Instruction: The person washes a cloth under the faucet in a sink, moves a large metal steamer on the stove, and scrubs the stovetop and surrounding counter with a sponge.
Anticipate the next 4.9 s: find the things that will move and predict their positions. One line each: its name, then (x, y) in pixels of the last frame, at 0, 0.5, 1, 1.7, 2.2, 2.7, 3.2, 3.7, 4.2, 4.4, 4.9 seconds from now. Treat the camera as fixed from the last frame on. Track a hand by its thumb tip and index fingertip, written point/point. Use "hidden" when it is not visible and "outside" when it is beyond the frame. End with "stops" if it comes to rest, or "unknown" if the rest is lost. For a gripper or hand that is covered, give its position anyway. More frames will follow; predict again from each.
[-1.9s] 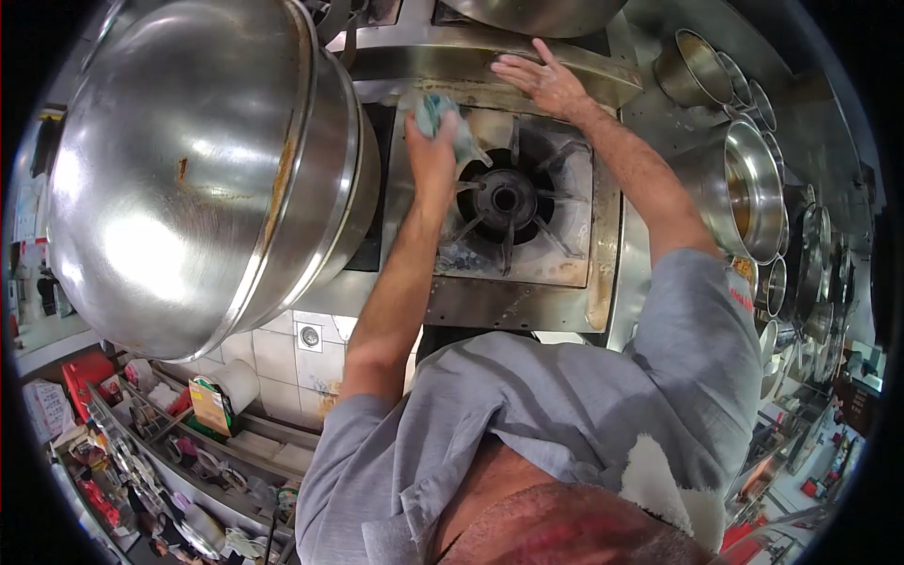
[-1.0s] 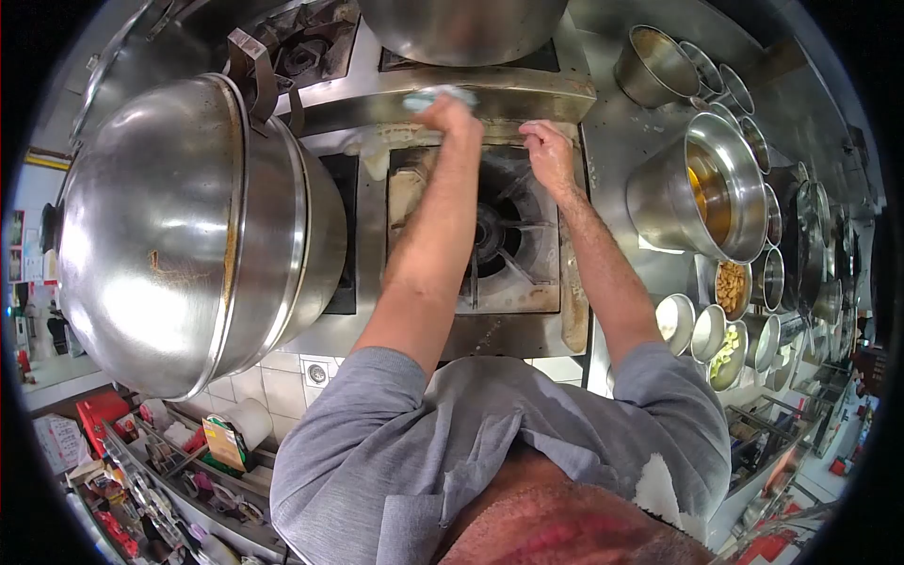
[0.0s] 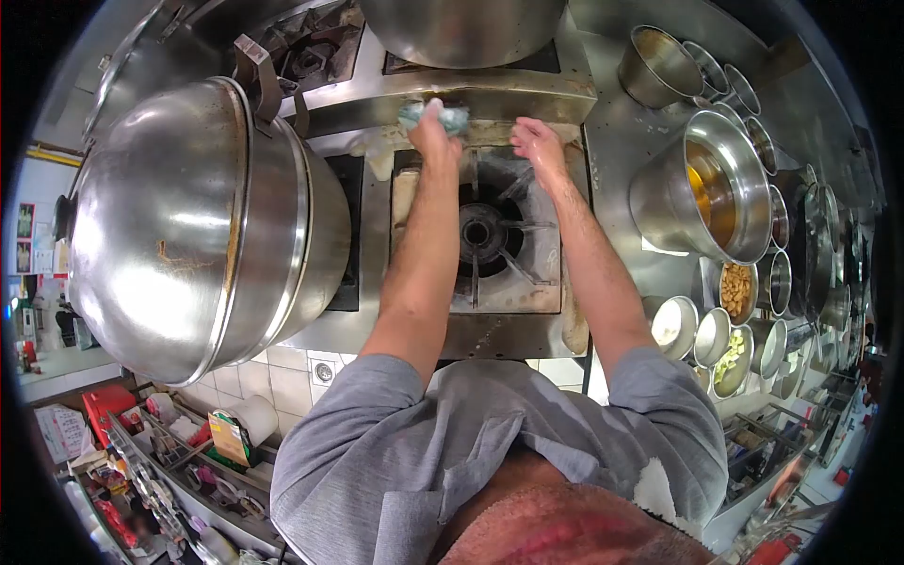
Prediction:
green scouring sponge: (434, 119) (438, 181) (400, 261) (396, 257) (405, 251) (383, 187) (405, 198) (410, 231) (413, 229) (420, 231) (441, 228)
dark scrubbing pad: (524, 141) (499, 122) (437, 91) (428, 82) hidden hidden hidden hidden hidden hidden hidden
left hand: (441, 97)/(424, 96) (428, 159)/(430, 154) (391, 240)/(395, 230) (386, 238)/(389, 229) (396, 231)/(400, 223) (396, 192)/(378, 175) (413, 200)/(402, 183) (415, 229)/(404, 210) (421, 230)/(410, 210) (426, 231)/(415, 209) (449, 225)/(440, 206)
right hand: (517, 121)/(512, 120) (501, 115)/(509, 108) (437, 70)/(435, 70) (444, 62)/(445, 58) (452, 91)/(461, 93) (459, 141)/(448, 139) (414, 143)/(412, 138) (405, 143)/(399, 137) (402, 141)/(398, 139) (499, 134)/(494, 132) (536, 130)/(533, 128)

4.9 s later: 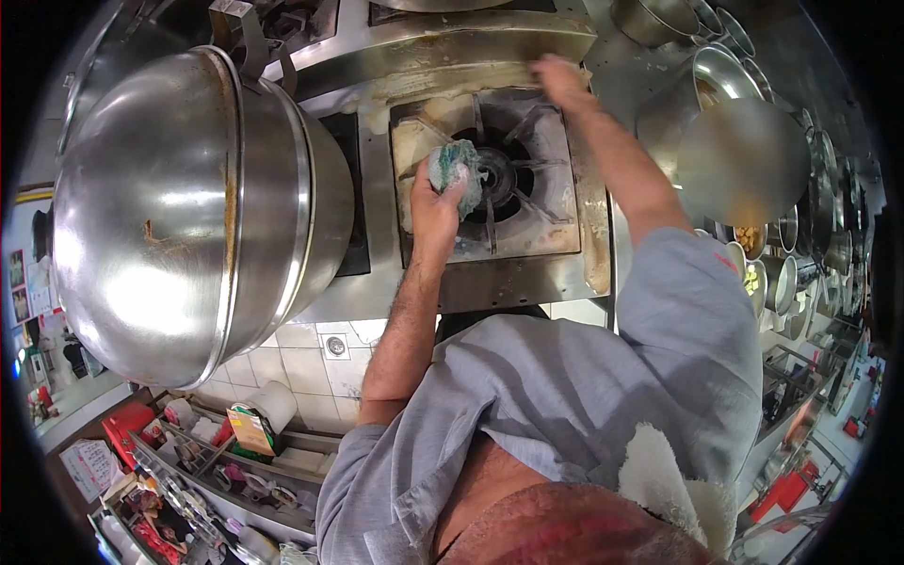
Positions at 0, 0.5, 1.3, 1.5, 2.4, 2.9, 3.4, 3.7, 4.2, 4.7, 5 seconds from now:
green scouring sponge: (455, 171) (480, 150) (437, 176) (437, 178) (437, 180) (419, 182) (431, 185) (434, 181) (460, 166) (495, 132) (503, 142)
dark scrubbing pad: hidden hidden hidden hidden (546, 67) hidden hidden hidden (567, 22) (564, 13) (562, 8)
left hand: (464, 167)/(451, 148) (489, 148)/(475, 128) (445, 172)/(430, 152) (443, 173)/(430, 154) (441, 178)/(430, 159) (423, 181)/(414, 163) (435, 181)/(424, 162) (440, 176)/(430, 157) (465, 162)/(456, 144) (501, 131)/(484, 114) (508, 141)/(494, 118)
right hand: (536, 69)/(531, 68) (572, 75)/(565, 75) (448, 79)/(447, 78) (407, 89)/(404, 88) (549, 66)/(545, 54) (516, 13)/(562, 32) (524, 43)/(534, 12) (558, 1)/outside (574, 22)/(568, 7) outside (582, 14)/outside

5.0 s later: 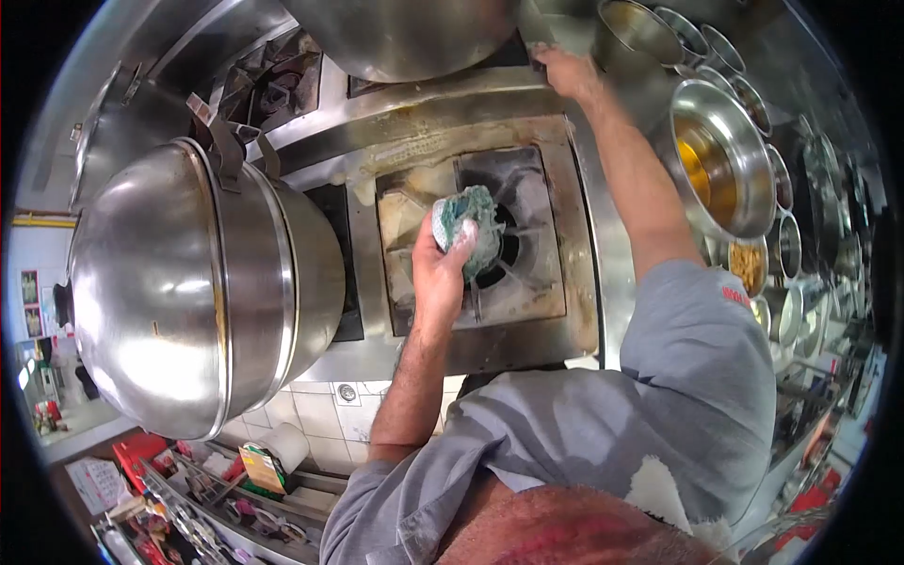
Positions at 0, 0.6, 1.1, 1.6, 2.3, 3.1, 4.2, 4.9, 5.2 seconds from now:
green scouring sponge: (468, 226) (448, 239) (442, 248) (381, 311) (394, 290) (401, 291) (416, 277) (408, 284) (399, 289)
dark scrubbing pad: (537, 58) hidden hidden hidden hidden (446, 24) (423, 23) (449, 52) (451, 57)
left hand: (471, 225)/(458, 200) (448, 234)/(435, 221) (442, 244)/(432, 227) (384, 310)/(378, 290) (395, 287)/(387, 268) (402, 279)/(394, 260) (419, 274)/(410, 250) (409, 282)/(400, 260) (401, 285)/(394, 263)
right hand: (557, 62)/(537, 46) outside unknown

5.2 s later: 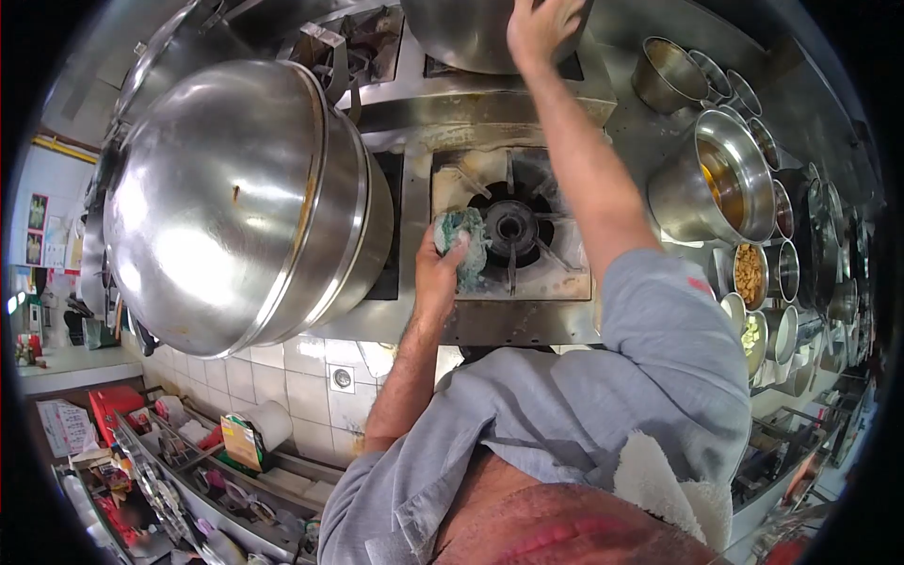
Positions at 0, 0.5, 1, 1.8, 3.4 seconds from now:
green scouring sponge: (462, 237) (432, 280) (423, 331) (422, 386) (359, 452)
left hand: (465, 232)/(460, 215) (435, 273)/(428, 261) (405, 334)/(399, 319) (293, 410)/(278, 396) (150, 19)/(154, 16)
right hand: outside (540, 76)/(551, 49) (430, 329)/(421, 317) (418, 387)/(420, 377) (360, 454)/(362, 449)

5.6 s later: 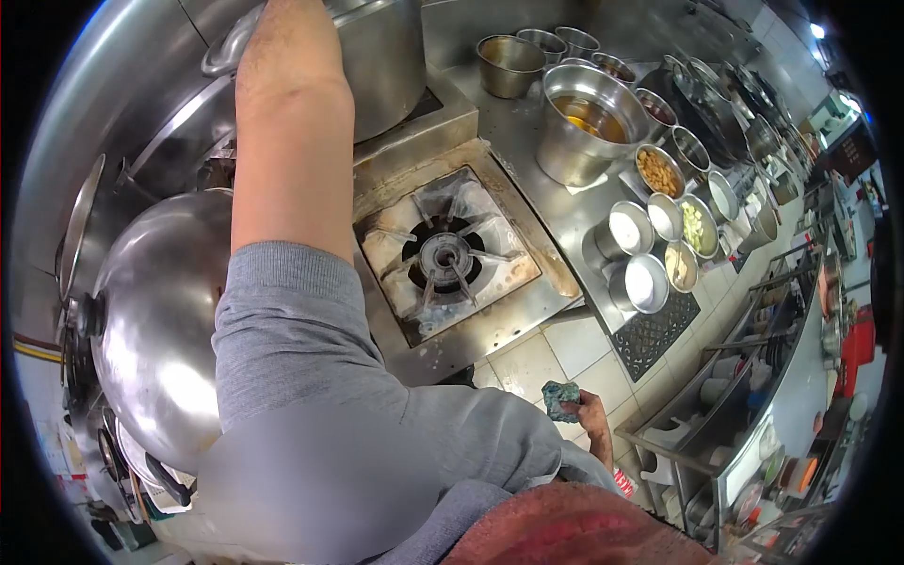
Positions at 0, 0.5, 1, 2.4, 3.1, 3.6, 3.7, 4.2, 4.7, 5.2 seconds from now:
green scouring sponge: hidden hidden (494, 188) (416, 273) (420, 271) (424, 268) (423, 270) (414, 259) (414, 262) (417, 268)

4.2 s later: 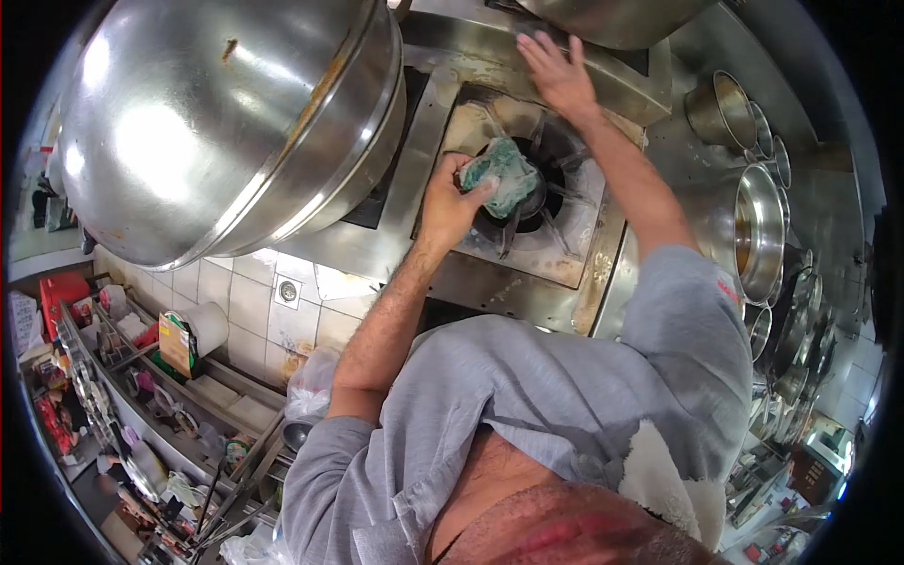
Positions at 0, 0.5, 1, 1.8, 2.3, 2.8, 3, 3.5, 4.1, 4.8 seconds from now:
green scouring sponge: (499, 175) (496, 178) (495, 187) (488, 190) (480, 196) (456, 188) (443, 183) (462, 211) (468, 205) (476, 198)
dark scrubbing pad: (531, 35) (526, 28) (533, 45) (506, 77) (500, 73) (556, 99) (550, 97) (584, 111) (456, 68) (465, 84)
left hand: (490, 179)/(474, 165) (492, 182)/(477, 164) (487, 189)/(472, 172) (480, 192)/(466, 177) (472, 197)/(458, 183) (451, 193)/(436, 186) (433, 172)/(425, 166) (463, 217)/(448, 187) unknown
right hand: (549, 74)/(530, 44) (545, 68)/(526, 38) (538, 52)/(521, 31) (521, 84)/(507, 72) (509, 80)/(493, 62) (564, 101)/(546, 82) (553, 102)/(535, 83) (585, 113)/(566, 92) (475, 68)/(458, 56) (486, 84)/(474, 78)

